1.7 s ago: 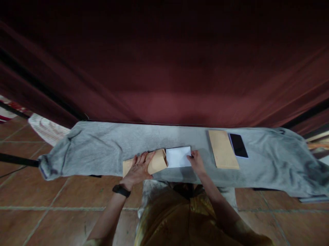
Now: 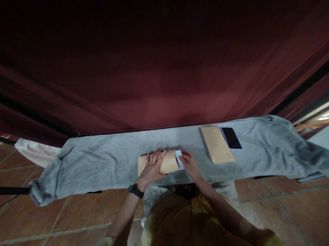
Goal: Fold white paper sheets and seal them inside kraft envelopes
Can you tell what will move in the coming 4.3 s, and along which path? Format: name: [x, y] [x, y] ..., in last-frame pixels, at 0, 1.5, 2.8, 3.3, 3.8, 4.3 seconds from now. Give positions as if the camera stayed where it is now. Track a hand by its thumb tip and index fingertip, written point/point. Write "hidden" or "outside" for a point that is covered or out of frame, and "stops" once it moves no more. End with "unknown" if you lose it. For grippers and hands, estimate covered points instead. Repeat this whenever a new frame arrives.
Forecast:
kraft envelope: [158, 163] [178, 148] [175, 149] [175, 150] [176, 149] [188, 140]
right hand: [180, 157]/[178, 159] [192, 161]/[192, 155] [181, 170]/[180, 160] [180, 169]/[180, 159] [178, 168]/[180, 157] [190, 155]/[184, 152]

